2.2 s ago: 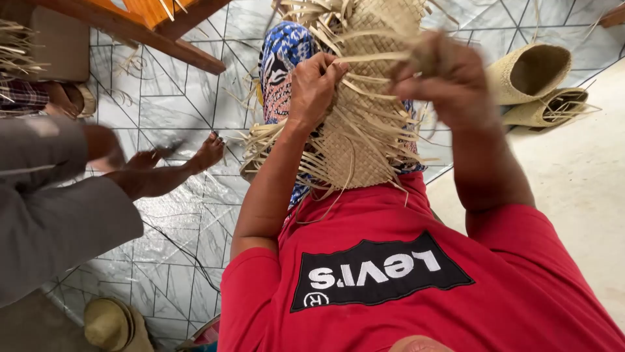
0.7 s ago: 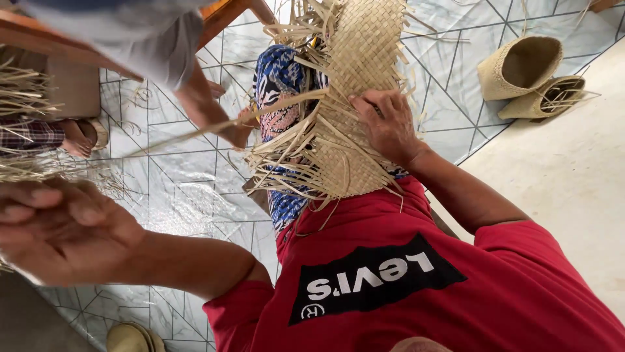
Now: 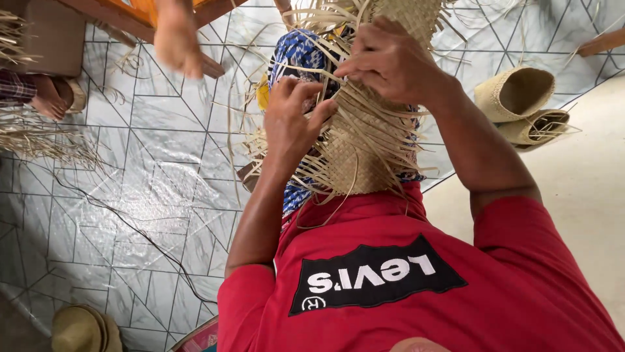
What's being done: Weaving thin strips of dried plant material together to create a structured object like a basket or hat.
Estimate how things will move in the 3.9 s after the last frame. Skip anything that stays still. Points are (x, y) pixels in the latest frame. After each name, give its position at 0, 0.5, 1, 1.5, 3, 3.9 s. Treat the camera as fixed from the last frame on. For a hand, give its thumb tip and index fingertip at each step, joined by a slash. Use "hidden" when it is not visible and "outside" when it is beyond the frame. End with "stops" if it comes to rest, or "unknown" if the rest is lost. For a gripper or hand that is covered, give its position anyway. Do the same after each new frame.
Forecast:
partly woven straw piece: (369, 103) (364, 103) (367, 100) (365, 92) (354, 99) (353, 95)
left hand: (334, 101)/(320, 89) (322, 93)/(309, 95) (335, 95)/(324, 89) (345, 82)/(338, 93) (337, 76)/(328, 68) (282, 53)/(242, 12)
right hand: (351, 69)/(340, 74) (338, 93)/(328, 90) (333, 70)/(316, 47) (385, 41)/outside (347, 63)/(346, 60) (352, 68)/(340, 60)

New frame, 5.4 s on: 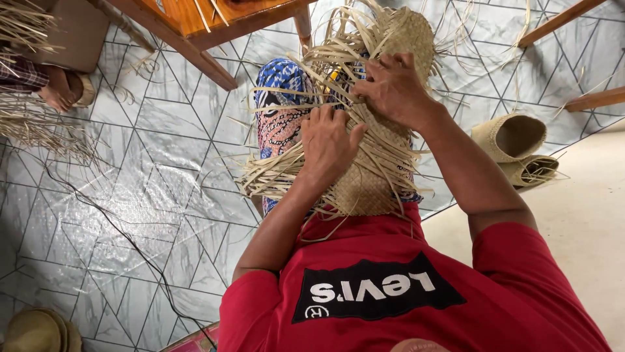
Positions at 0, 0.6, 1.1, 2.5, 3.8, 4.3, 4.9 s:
left hand: (363, 124)/(344, 124) (356, 121)/(335, 112) (370, 105)/(345, 102) (357, 84)/(314, 70) (193, 248)/(183, 261) (312, 154)/(309, 149) (349, 103)/(340, 109)

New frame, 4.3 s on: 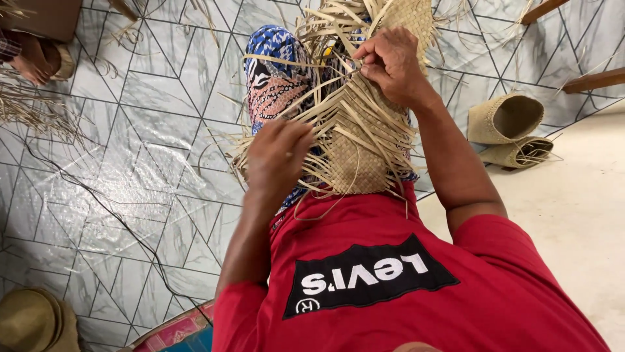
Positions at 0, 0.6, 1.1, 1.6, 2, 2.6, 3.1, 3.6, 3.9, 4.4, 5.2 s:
left hand: (312, 134)/(309, 128) (353, 80)/(342, 86) (339, 84)/(332, 93) (346, 79)/(339, 94) (352, 87)/(349, 96) (344, 89)/(342, 93) (345, 89)/(343, 94) (336, 90)/(336, 92) (336, 88)/(334, 93) (336, 78)/(336, 84) (338, 75)/(335, 83)
right hand: (364, 67)/(359, 62) (365, 70)/(362, 66) (380, 55)/(381, 52) (399, 9)/(405, 16) (454, 15)/outside (381, 55)/(379, 45) (350, 64)/(354, 67) (324, 62)/(329, 65) (326, 72)/(331, 71) (344, 85)/(346, 91) (357, 75)/(360, 79)

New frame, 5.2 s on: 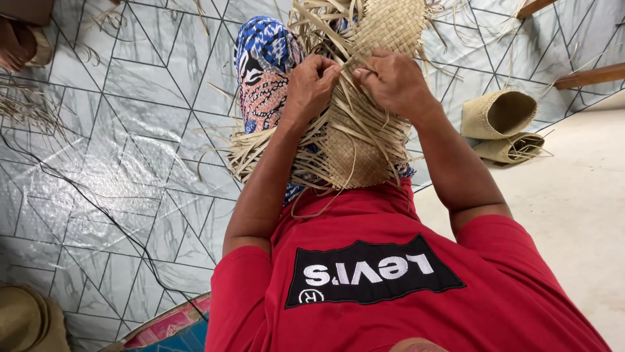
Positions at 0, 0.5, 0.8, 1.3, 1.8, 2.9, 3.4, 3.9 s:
left hand: (337, 67)/(335, 75) (348, 69)/(340, 75) (341, 70)/(336, 77) (341, 71)/(338, 73) (347, 71)/(344, 77) (345, 72)/(343, 78) (348, 67)/(347, 74) (338, 68)/(337, 73)
right hand: (357, 68)/(360, 72) (343, 41)/(353, 56) (352, 45)/(350, 44) (344, 49)/(350, 46) (327, 52)/(341, 49) (369, 96)/(377, 88) (380, 72)/(375, 73) (351, 74)/(367, 83)

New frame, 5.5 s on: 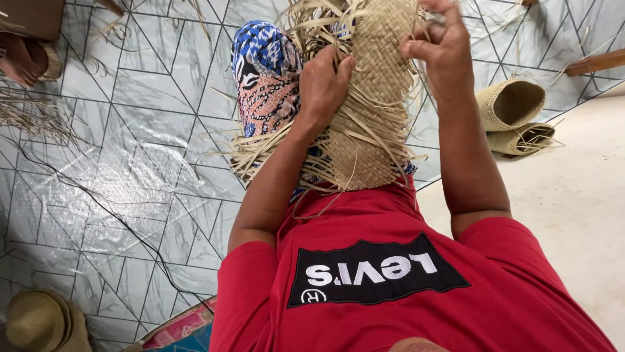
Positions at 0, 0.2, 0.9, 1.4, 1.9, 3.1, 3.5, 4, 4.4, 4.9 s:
right hand: (406, 50)/(430, 5) (411, 123)/(430, 110) (346, 106)/(360, 67) (357, 123)/(369, 84) (389, 117)/(396, 101) (328, 85)/(330, 82) (332, 71)/(335, 60) (369, 49)/(369, 17) (366, 44)/(366, 21) (348, 54)/(351, 55)

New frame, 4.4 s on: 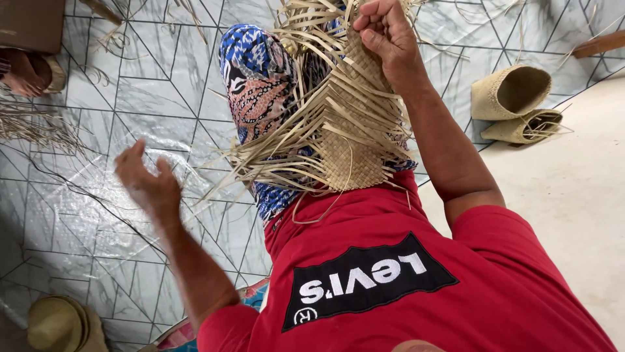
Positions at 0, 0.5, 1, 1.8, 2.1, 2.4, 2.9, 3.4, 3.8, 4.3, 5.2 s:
partly woven straw piece: (356, 93) (358, 88) (360, 88) (376, 90) (366, 93) (361, 94) (363, 94) (364, 94) (365, 89) (363, 89) (358, 87)
left hand: (157, 163)/(142, 141) (339, 51)/(339, 68) (351, 64)/(350, 49) (351, 61)/(344, 70) (332, 92)/(303, 69) (319, 160)/(340, 168) (338, 66)/(330, 76) (335, 78)/(335, 82) (335, 72)/(337, 71) (331, 67)/(327, 74) (327, 73)/(328, 74)
right hand: (362, 37)/(362, 13) (345, 49)/(348, 49) (351, 55)/(349, 46) (274, 271)/(277, 254) (349, 56)/(342, 52) (350, 50)/(352, 52) (354, 51)/(364, 49) (362, 48)/(370, 43) (395, 9)/outside (408, 3)/outside (362, 57)/(357, 39)

